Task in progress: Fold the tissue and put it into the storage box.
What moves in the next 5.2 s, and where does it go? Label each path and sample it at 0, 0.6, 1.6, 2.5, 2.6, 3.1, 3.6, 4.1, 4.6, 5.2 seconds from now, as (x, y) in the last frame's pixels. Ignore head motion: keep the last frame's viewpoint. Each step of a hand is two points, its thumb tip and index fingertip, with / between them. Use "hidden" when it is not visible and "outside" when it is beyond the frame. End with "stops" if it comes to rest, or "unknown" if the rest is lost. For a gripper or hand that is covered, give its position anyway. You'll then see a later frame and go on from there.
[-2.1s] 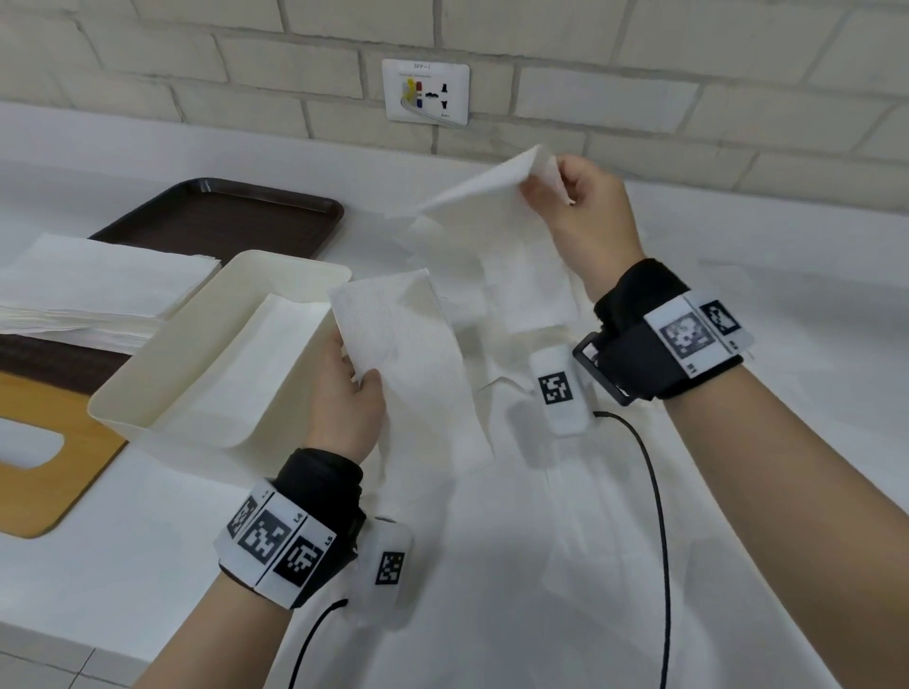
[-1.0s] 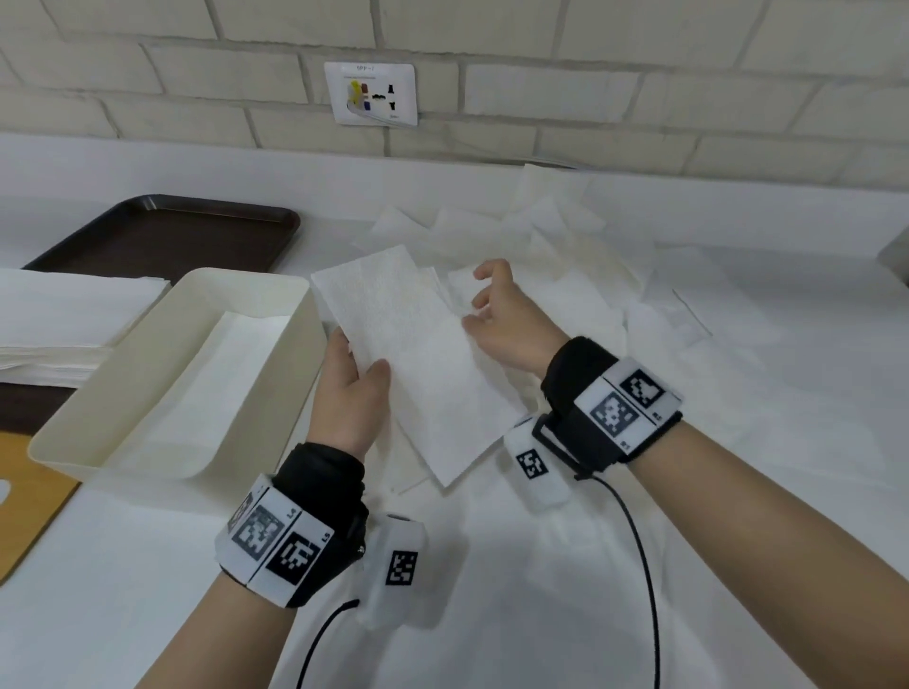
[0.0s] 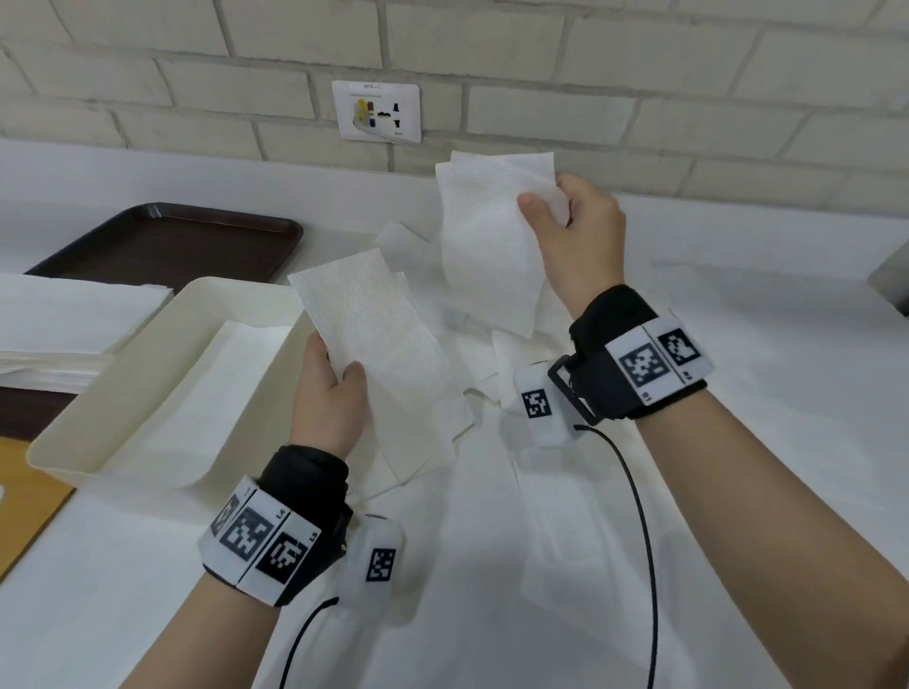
stack of white tissues: (381, 362) (376, 298) (421, 330) (440, 328) (440, 330) (447, 336) (428, 309) (426, 265) (434, 293) (442, 288)
white tissue sheet: (493, 241) (476, 295) (517, 297) (486, 330) (479, 331) hidden hidden hidden hidden hidden
left hand: (354, 360)/(350, 320) (374, 325)/(359, 244) (377, 272)/(390, 318) (416, 277)/(431, 279) (412, 279)/(434, 286) (386, 272)/(405, 295) (425, 309)/(376, 233) (410, 285)/(379, 253) (417, 316)/(395, 268) (417, 296)/(402, 266)
right hand: (523, 190)/(516, 206) (521, 198)/(522, 210) (539, 192)/(531, 235) (523, 237)/(525, 229) (517, 240)/(530, 226) (490, 240)/(490, 248) (439, 315)/(447, 272) (455, 285)/(469, 275) (451, 298)/(465, 289) (464, 289)/(464, 271)

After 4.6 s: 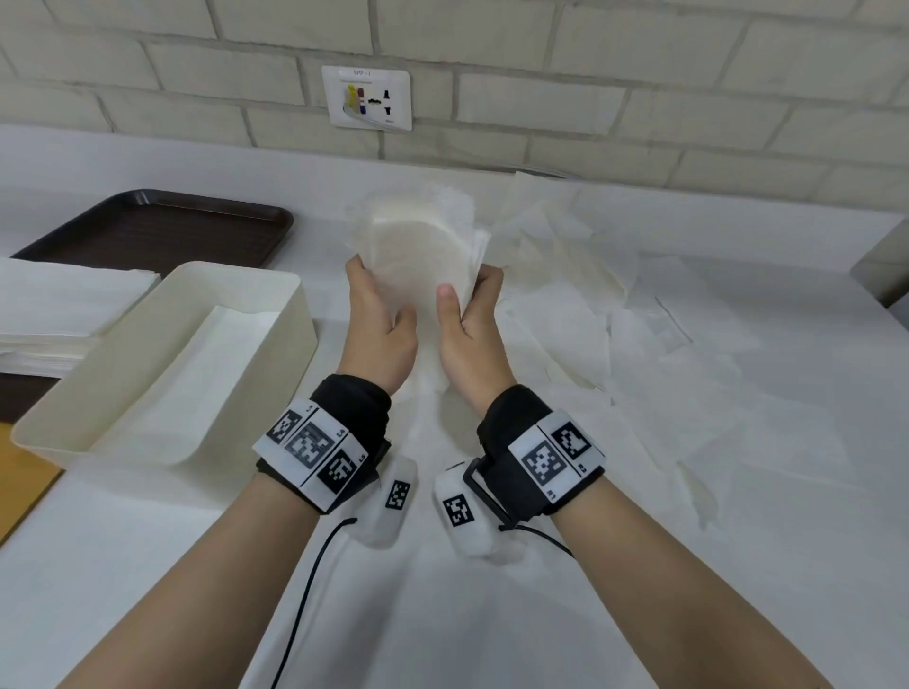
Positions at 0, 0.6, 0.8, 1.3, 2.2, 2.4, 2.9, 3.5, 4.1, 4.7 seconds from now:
stack of white tissues: (422, 277) (431, 272) (430, 273) (425, 291) (432, 265) (435, 285) (429, 282) (428, 278) (422, 284) (424, 310)
left hand: (405, 300)/(384, 252) (405, 280)/(391, 250) (409, 284)/(396, 249) (415, 308)/(392, 248) (420, 298)/(402, 261) (417, 308)/(383, 251) (413, 305)/(398, 261) (398, 293)/(372, 247) (396, 297)/(394, 269) (379, 298)/(377, 266)
right hand: (439, 281)/(453, 272) (452, 272)/(452, 256) (462, 259)/(461, 251) (476, 263)/(472, 227) (450, 279)/(453, 260) (455, 287)/(471, 267) (449, 301)/(455, 275) (449, 291)/(464, 260) (448, 297)/(452, 274) (476, 280)/(450, 273)

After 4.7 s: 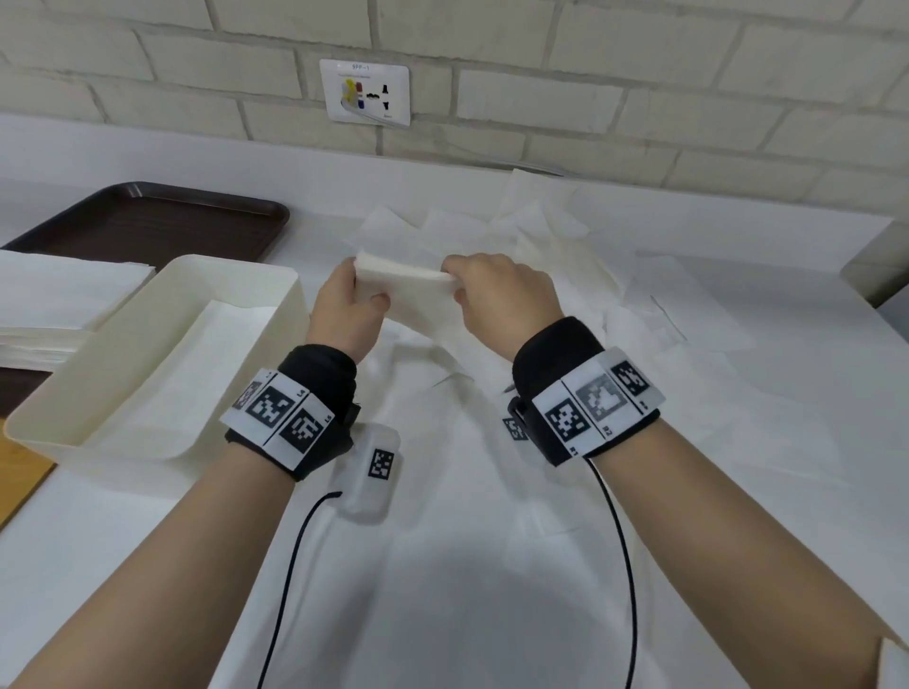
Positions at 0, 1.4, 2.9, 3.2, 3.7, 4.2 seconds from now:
stack of white tissues: (423, 305) (408, 288) (167, 350) (178, 361) (194, 373) (194, 373)
left hand: (378, 293)/(376, 261) (379, 296)/(362, 279) (165, 410)/(169, 358) (179, 441)/(175, 386) (210, 409)/(228, 391) (213, 315)/(235, 309)
right hand: (476, 276)/(450, 268) (441, 274)/(436, 266) (267, 284)/(238, 290) (258, 308)/(254, 316) (239, 336)/(244, 343) (361, 314)/(363, 312)

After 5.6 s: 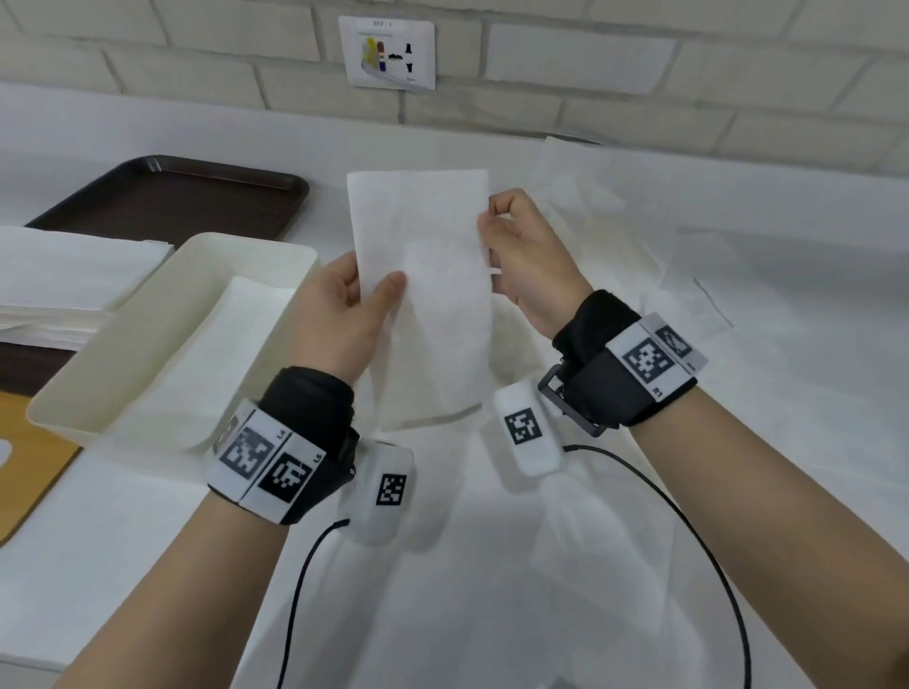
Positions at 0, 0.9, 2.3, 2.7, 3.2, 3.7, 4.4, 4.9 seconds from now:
stack of white tissues: (426, 296) (377, 348) (417, 289) (432, 365) (387, 354) (392, 359) (394, 359) (411, 325)
white tissue sheet: hidden (463, 264) (456, 368) (435, 365) (390, 354) (395, 359) (397, 359) hidden
white tissue sheet: hidden hidden hidden hidden hidden (540, 391) (488, 265) (420, 298)
left hand: (399, 271)/(401, 254) (329, 328)/(341, 293) (416, 298)/(443, 307) (400, 312)/(411, 300) (340, 313)/(354, 302) (348, 318)/(359, 306) (339, 324)/(355, 309) (373, 300)/(389, 288)
right hand: (475, 214)/(477, 225) (508, 263)/(502, 268) (458, 258)/(452, 262) (473, 243)/(471, 235) (519, 345)/(516, 311) (538, 400)/(538, 376) (510, 191)/(520, 153) (467, 304)/(439, 250)

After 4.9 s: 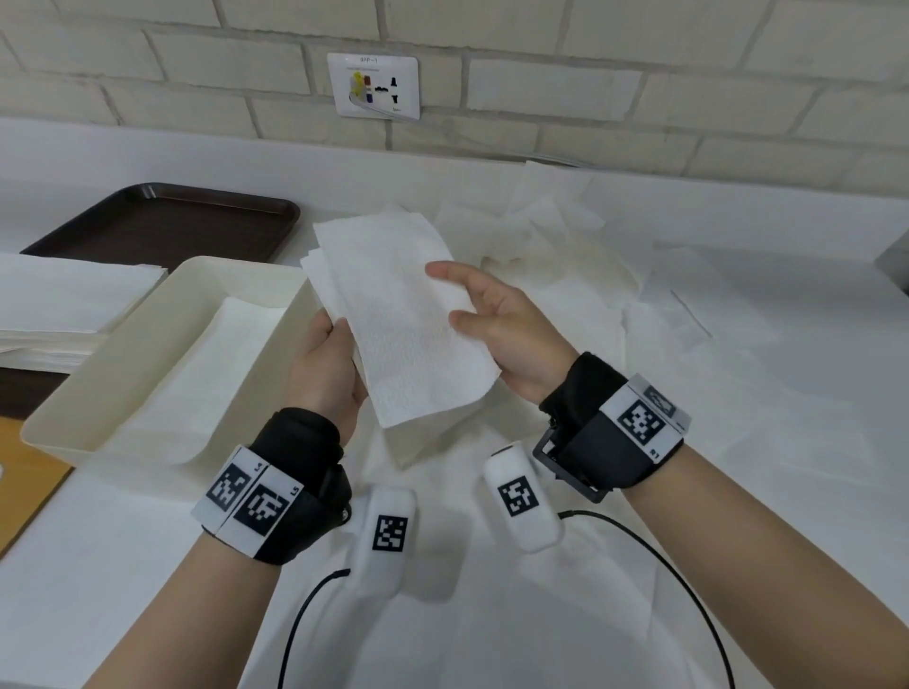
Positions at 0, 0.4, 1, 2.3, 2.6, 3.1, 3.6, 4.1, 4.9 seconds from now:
stack of white tissues: (398, 341) (401, 356) (353, 359) (421, 411) (427, 439) (375, 355) (413, 335) (422, 325) (411, 288)
white tissue sheet: (406, 315) (403, 353) (353, 359) hidden hidden hidden hidden hidden hidden
white tissue sheet: hidden hidden (441, 334) (413, 311) (449, 339) (448, 322) (416, 332) hidden hidden
left hand: (361, 318)/(377, 306) (330, 293)/(372, 302) (321, 350)/(325, 316) (393, 316)/(413, 319) (410, 341)/(412, 326) (365, 265)/(399, 274) (373, 287)/(373, 259) (394, 317)/(378, 292) (388, 311)/(357, 263)
right hand: (451, 320)/(422, 269) (438, 358)/(416, 297) (476, 358)/(457, 340) (439, 331)/(438, 282) (451, 265)/(457, 291) (464, 271)/(445, 286) (427, 304)/(447, 292) (438, 320)/(448, 287) (442, 307)/(451, 282)

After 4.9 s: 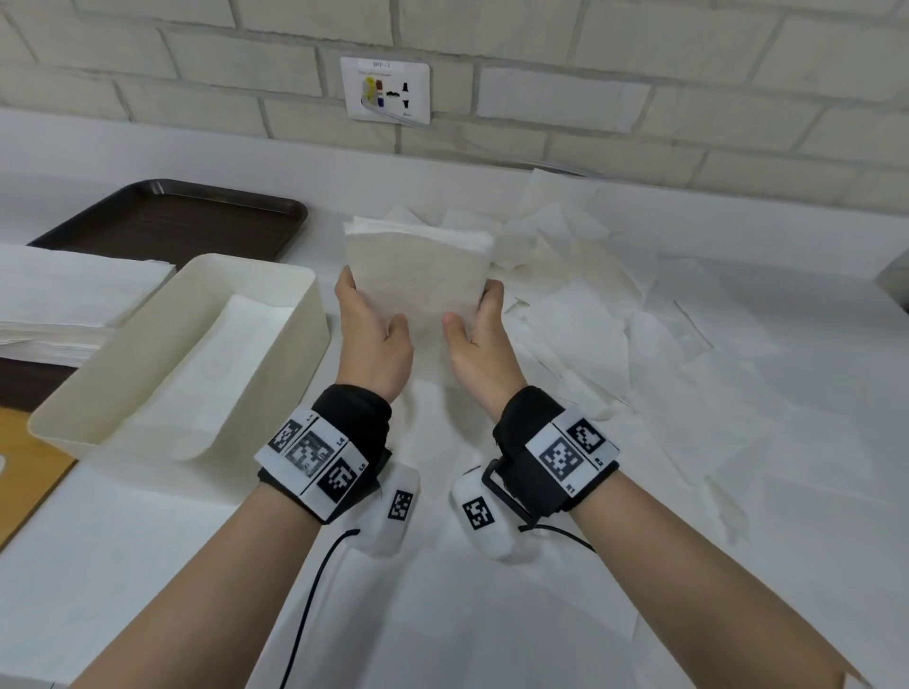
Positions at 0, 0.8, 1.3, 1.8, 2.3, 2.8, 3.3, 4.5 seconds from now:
stack of white tissues: (419, 291) (432, 328) (417, 340) (414, 338) (418, 255) (413, 299) (367, 405) (232, 359)
left hand: (396, 313)/(366, 265) (391, 325)/(384, 301) (385, 343)/(361, 313) (385, 316)/(354, 314) (391, 305)/(375, 266) (398, 309)/(380, 290) (359, 408)/(358, 350) (163, 411)/(160, 403)
right hand: (449, 311)/(459, 286) (483, 282)/(446, 274) (474, 313)/(438, 298) (465, 322)/(440, 312) (448, 279)/(459, 245) (442, 290)/(440, 271) (399, 295)/(382, 274) (260, 272)/(239, 279)

